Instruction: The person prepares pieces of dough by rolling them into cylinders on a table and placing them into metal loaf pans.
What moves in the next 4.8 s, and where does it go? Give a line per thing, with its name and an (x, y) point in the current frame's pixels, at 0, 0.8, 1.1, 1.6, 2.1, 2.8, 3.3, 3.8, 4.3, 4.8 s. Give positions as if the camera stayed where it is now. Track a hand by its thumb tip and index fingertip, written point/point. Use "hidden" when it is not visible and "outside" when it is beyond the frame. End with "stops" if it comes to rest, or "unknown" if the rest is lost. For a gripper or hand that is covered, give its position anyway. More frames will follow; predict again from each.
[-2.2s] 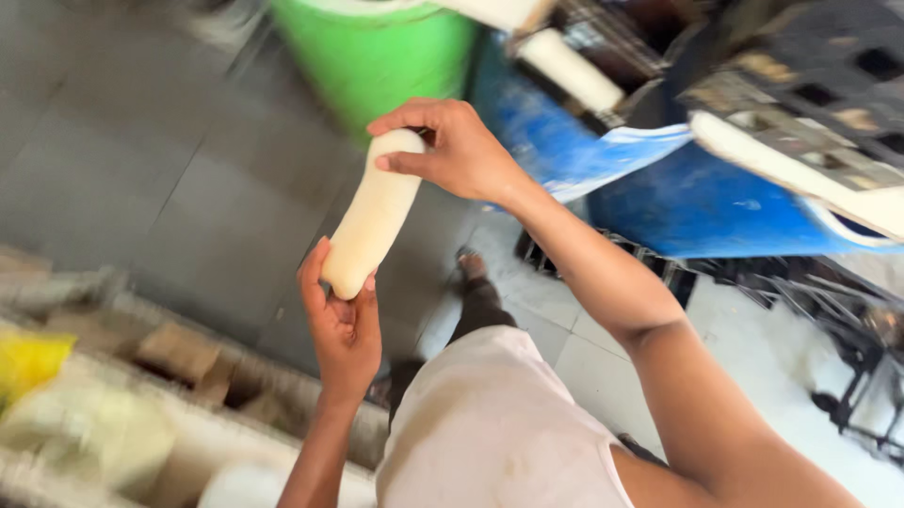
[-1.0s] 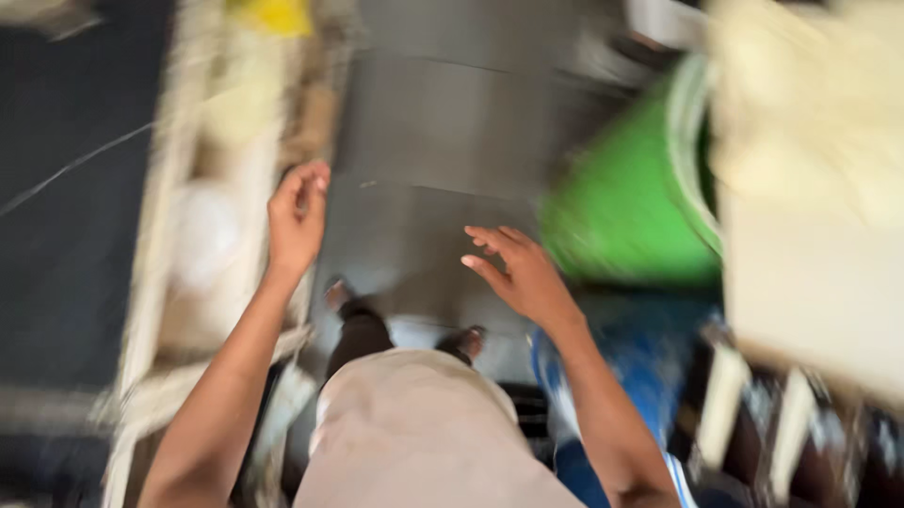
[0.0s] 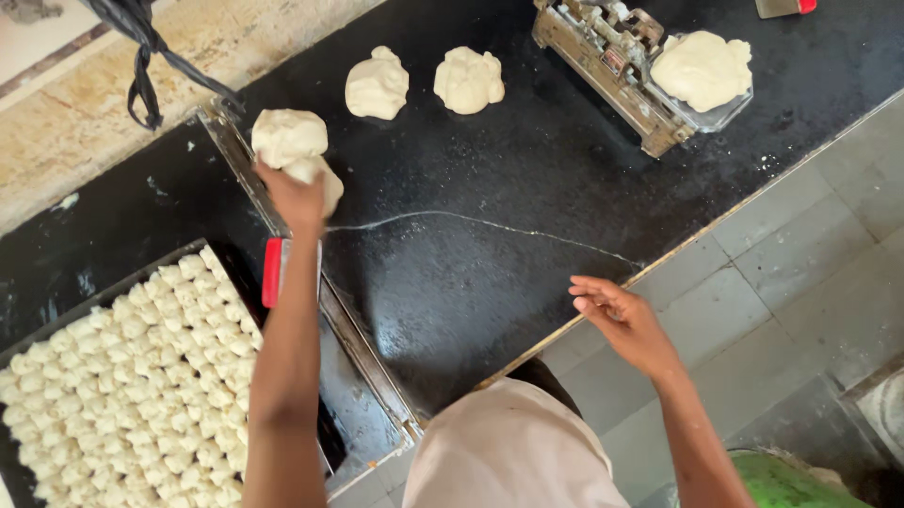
pale dough piece: (312, 185) (474, 228) (526, 186) (523, 205) (578, 154) (513, 215) (563, 205) (544, 170) (545, 194) (518, 203)
left hand: (323, 160)/(248, 133) (436, 216)/(442, 210) (506, 198)/(510, 192) (515, 179)/(513, 178) (483, 233)/(460, 194) (467, 232)/(447, 200) (461, 196)/(439, 170) (457, 181)/(436, 156) (451, 168)/(446, 157) (512, 152)/(493, 128)
right hand: (579, 302)/(571, 280) (475, 237)/(450, 201) (534, 157)/(529, 162) (537, 161)/(518, 168) (549, 203)/(559, 169) (511, 231)/(517, 203) (541, 240)/(543, 224) (513, 194)/(520, 164) (522, 230)/(522, 203) (522, 145)/(522, 122)

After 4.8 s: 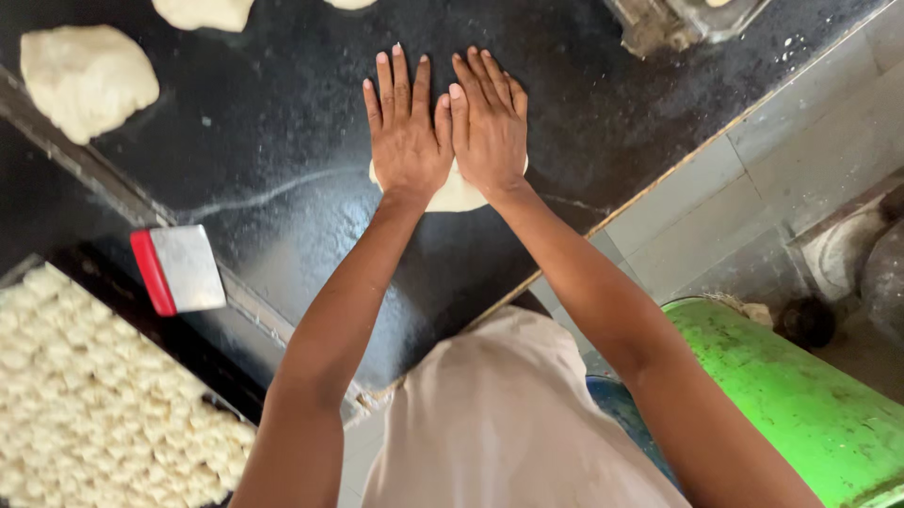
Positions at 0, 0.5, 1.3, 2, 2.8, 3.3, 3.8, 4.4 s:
pale dough piece: (449, 178) (459, 177) (468, 176) (420, 150) (497, 185) (499, 200) (456, 190) (476, 194)
left hand: (443, 100)/(420, 60) (444, 163)/(452, 139) (454, 147)/(452, 95) (400, 61)/(379, 30) (443, 168)/(444, 144) (481, 216)/(475, 136) (475, 109)/(456, 70) (370, 98)/(338, 53)
right hand: (455, 91)/(458, 53) (473, 160)/(461, 122) (509, 137)/(505, 127) (428, 58)/(440, 23) (539, 166)/(551, 140) (510, 220)/(523, 161) (474, 111)/(489, 64) (558, 106)/(580, 60)

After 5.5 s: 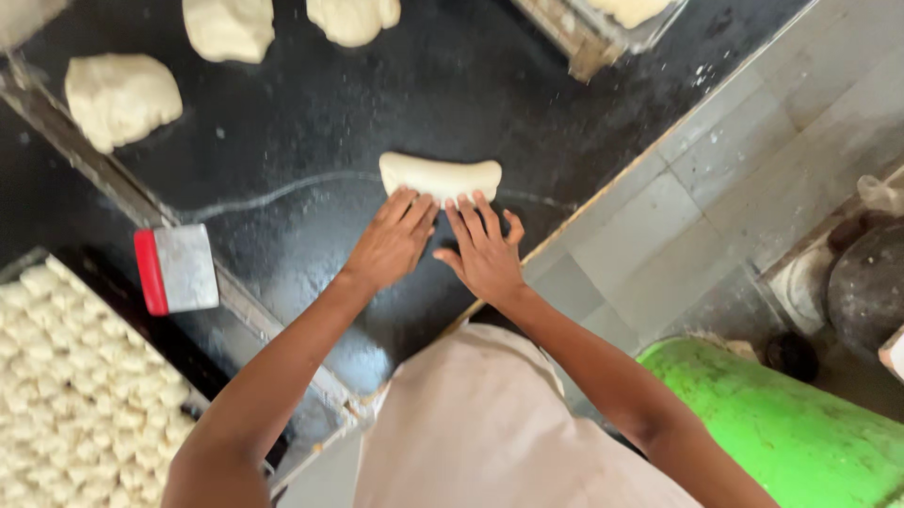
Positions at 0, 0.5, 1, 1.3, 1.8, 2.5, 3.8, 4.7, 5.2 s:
pale dough piece: (441, 179) (441, 159) (438, 109) (461, 228) (448, 91) (429, 73) (429, 93) (439, 125) (426, 148)
left hand: (433, 231)/(436, 201) (457, 180)/(453, 133) (462, 62)/(451, 8) (473, 251)/(456, 203) (458, 72)/(450, 55) (387, 161)/(344, 129) (433, 51)/(427, 43) (436, 172)/(422, 130) (429, 191)/(405, 142)
right hand: (436, 249)/(453, 203) (424, 219)/(467, 154) (433, 102)/(475, 45) (450, 313)/(476, 232) (424, 75)/(426, 5) (388, 34)/(411, 31) unknown

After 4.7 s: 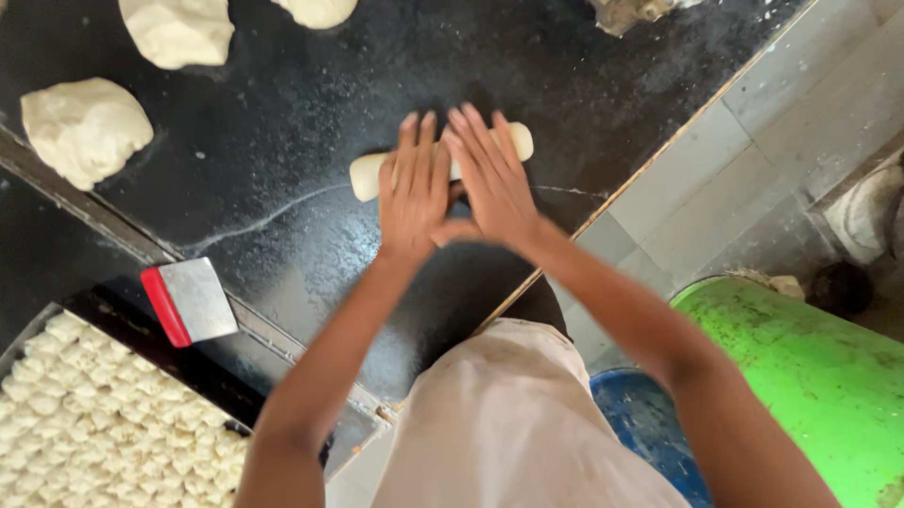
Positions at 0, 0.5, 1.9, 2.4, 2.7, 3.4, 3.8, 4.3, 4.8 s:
pale dough piece: (442, 159) (428, 184) outside outside outside hidden hidden hidden hidden
pale dough piece: (85, 130) (85, 130) (85, 130) (85, 130) (85, 130) (85, 130) (85, 130) (77, 75) (164, 72)
left hand: (450, 186)/(430, 143) (444, 209)/(412, 162) outside outside outside (592, 363)/(604, 345) (269, 278)/(242, 258) (176, 89)/(86, 73) (290, 150)/(264, 121)
right hand: (435, 229)/(456, 128) (464, 229)/(455, 145) outside outside outside outside (440, 359)/(436, 318) (400, 222)/(420, 144) (389, 174)/(409, 96)

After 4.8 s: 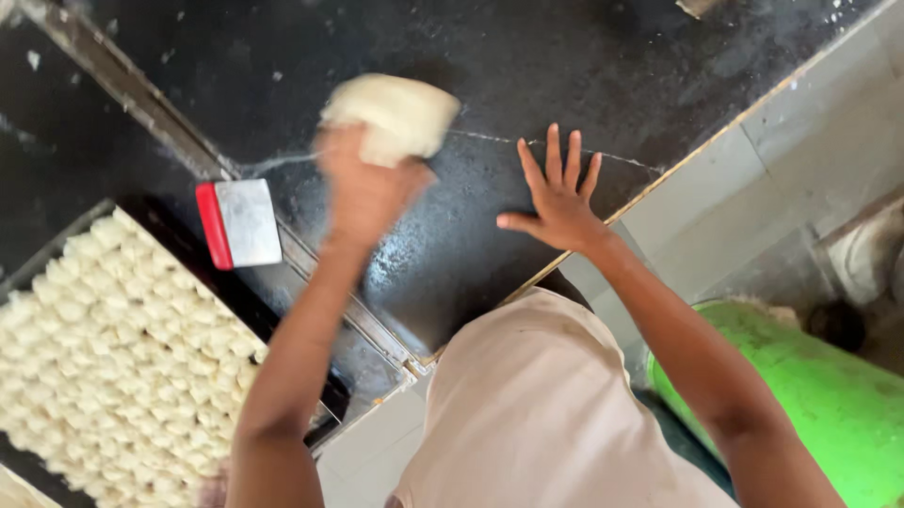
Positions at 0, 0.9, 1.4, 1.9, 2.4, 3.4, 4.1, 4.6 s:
pale dough piece: (390, 119) (506, 288) (594, 308) (487, 251) (501, 253) (482, 240) (515, 239) (449, 195)
left hand: (410, 187)/(388, 155) (420, 265)/(451, 218) (451, 259)/(447, 178) (421, 229)/(392, 186) (430, 215)/(411, 174) (421, 230)/(402, 188) (339, 221)/(335, 181) (371, 229)/(361, 200)
right hand: (498, 219)/(526, 147) (489, 242)/(495, 227) (645, 265)/(605, 223) (482, 244)/(476, 207) (488, 233)/(496, 205) (474, 227)/(490, 203) (451, 289)/(459, 270) (443, 188)/(459, 161)

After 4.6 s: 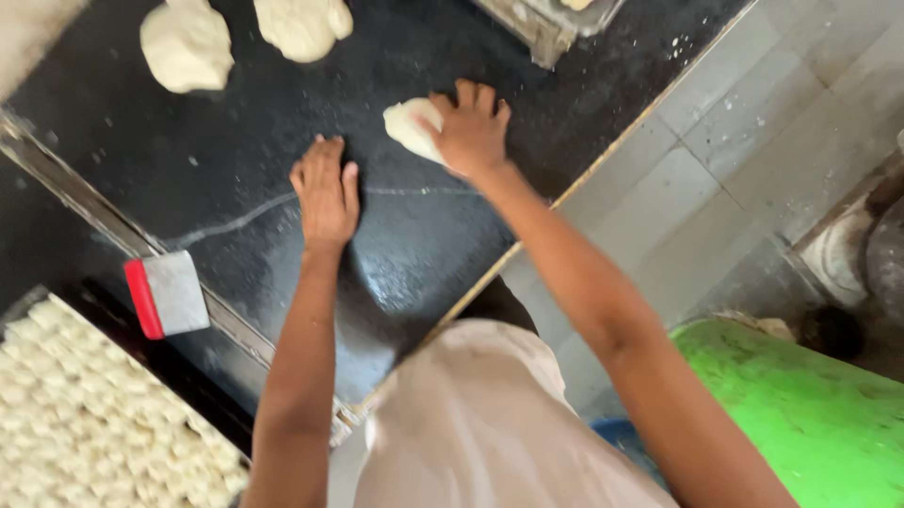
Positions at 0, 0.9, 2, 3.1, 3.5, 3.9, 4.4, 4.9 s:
pale dough piece: (427, 128) (428, 166) (396, 176) (392, 212) (394, 141) (437, 151) (439, 138) (419, 120)
left hand: (353, 166)/(341, 140) (348, 113)/(331, 86) (436, 277)/(407, 186) (406, 209)/(395, 175) (377, 77)/(365, 60) (349, 133)/(312, 101) (449, 165)/(439, 129) (426, 51)/(409, 18)

